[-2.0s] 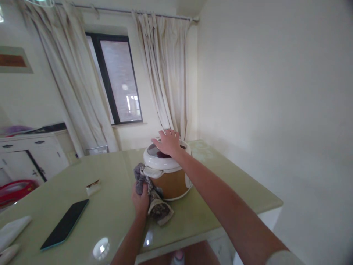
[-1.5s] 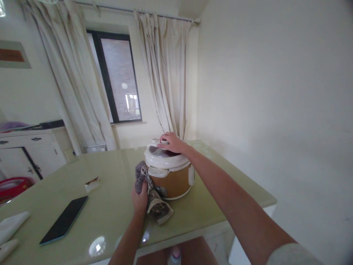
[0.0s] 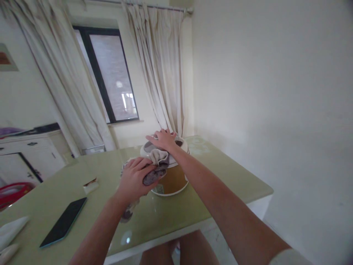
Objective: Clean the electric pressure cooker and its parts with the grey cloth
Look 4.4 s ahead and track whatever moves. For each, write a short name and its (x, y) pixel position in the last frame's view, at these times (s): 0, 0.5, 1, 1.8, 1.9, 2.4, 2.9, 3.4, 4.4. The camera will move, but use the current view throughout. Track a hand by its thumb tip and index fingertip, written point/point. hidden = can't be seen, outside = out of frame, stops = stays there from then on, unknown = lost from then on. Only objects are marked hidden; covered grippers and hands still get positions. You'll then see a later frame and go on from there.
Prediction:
grey patterned cloth: (147, 171) (145, 170) (144, 170) (180, 173) (181, 173) (145, 159) (170, 163) (143, 159) (148, 153)
right hand: (146, 136)/(154, 138) (150, 132)/(154, 137) (158, 123)/(157, 133) (162, 135)/(162, 138) (163, 135)/(163, 137) (163, 131)/(164, 136) (164, 127)/(165, 135) (160, 134)/(163, 137) (163, 127)/(163, 135)

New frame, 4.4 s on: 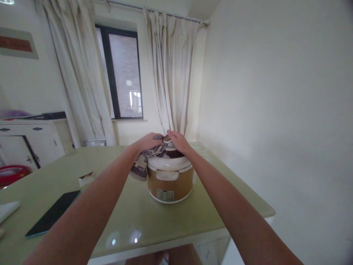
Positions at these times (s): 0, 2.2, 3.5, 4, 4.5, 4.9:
grey patterned cloth: (148, 155) (162, 198) (144, 162) (167, 166) (165, 178) (148, 164)
left hand: (161, 142)/(164, 142) (177, 196)/(177, 187) (151, 146)/(153, 144) (198, 164)/(194, 161) (195, 179)/(193, 179) (148, 145)/(149, 142)

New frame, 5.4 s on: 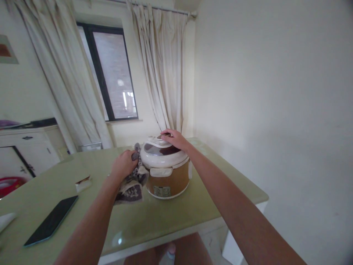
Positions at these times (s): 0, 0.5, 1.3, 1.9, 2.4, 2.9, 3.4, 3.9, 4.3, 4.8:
grey patterned cloth: (134, 177) (141, 181) (171, 187) (160, 160) (163, 160) (141, 165) (135, 172) (156, 194) (173, 179) (190, 184)
left hand: (136, 158)/(138, 156) (137, 164)/(138, 159) (195, 186)/(197, 185) (165, 145)/(168, 142) (179, 144)/(180, 141) (149, 148)/(149, 147) (137, 156)/(137, 154) (167, 189)/(169, 186) (196, 166)/(197, 161) (197, 163)/(200, 159)
right hand: (161, 137)/(160, 135) (158, 139)/(158, 135) (158, 140)/(157, 135) (171, 122)/(163, 132) (179, 119)/(168, 130) (165, 128)/(162, 135) (163, 130)/(161, 135) (162, 132)/(161, 135) (162, 132)/(160, 135) (190, 177)/(199, 153)

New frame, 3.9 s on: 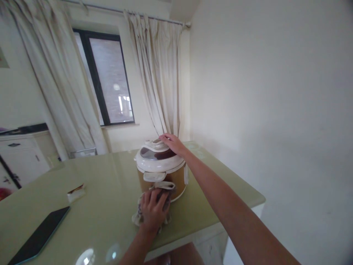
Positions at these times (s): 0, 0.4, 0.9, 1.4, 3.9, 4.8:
grey patterned cloth: (154, 200) (171, 183) (189, 188) (177, 155) (163, 200) (189, 163)
left hand: (165, 194)/(167, 191) (194, 169)/(195, 165) (195, 167)/(197, 163) (152, 178)/(154, 172) (129, 170)/(135, 169) (163, 157)/(167, 152)
right hand: (159, 136)/(158, 140) (160, 136)/(157, 139) (188, 181)/(196, 157) (170, 154)/(168, 144) (147, 209)/(145, 204) (189, 154)/(188, 155)

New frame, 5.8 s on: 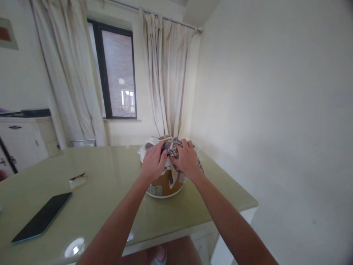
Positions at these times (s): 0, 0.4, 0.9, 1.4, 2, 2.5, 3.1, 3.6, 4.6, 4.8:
grey patterned cloth: (176, 155) (183, 146) (178, 153) (180, 158) (181, 144) (176, 154) (170, 157) (179, 150) (185, 170) (177, 189)
left hand: (165, 151)/(165, 141) (165, 152)/(165, 143) (165, 151)/(165, 142) (165, 151)/(164, 141) (164, 151)/(165, 145) (164, 151)/(163, 145) (162, 153)/(163, 159) (159, 152)/(163, 150) (167, 154)/(167, 145) (166, 154)/(166, 145)
right hand: (170, 155)/(173, 148) (179, 140)/(184, 140) (175, 145)/(180, 144) (176, 150)/(180, 149) (179, 138)/(183, 139) (174, 143)/(178, 142) (169, 156)/(172, 150) (179, 143)/(181, 135) (187, 163)/(191, 156) (179, 188)/(181, 178)

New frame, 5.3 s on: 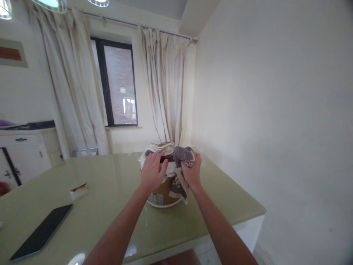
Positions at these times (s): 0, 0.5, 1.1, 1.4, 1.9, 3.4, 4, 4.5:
grey patterned cloth: (181, 169) (180, 188) (188, 181) (176, 166) (181, 182) (190, 157) (157, 170) (150, 152)
left hand: (166, 160)/(166, 154) (165, 159)/(166, 154) (165, 159)/(166, 154) (165, 159)/(166, 156) (166, 160)/(165, 154) (167, 161)/(166, 155) (151, 164)/(142, 146) (148, 150)/(146, 146)
right hand: (184, 163)/(186, 155) (180, 184)/(184, 175) (188, 173)/(190, 168) (176, 157)/(178, 149) (179, 179)/(183, 169) (185, 147)/(184, 147) (151, 163)/(152, 145) (158, 145)/(159, 138)

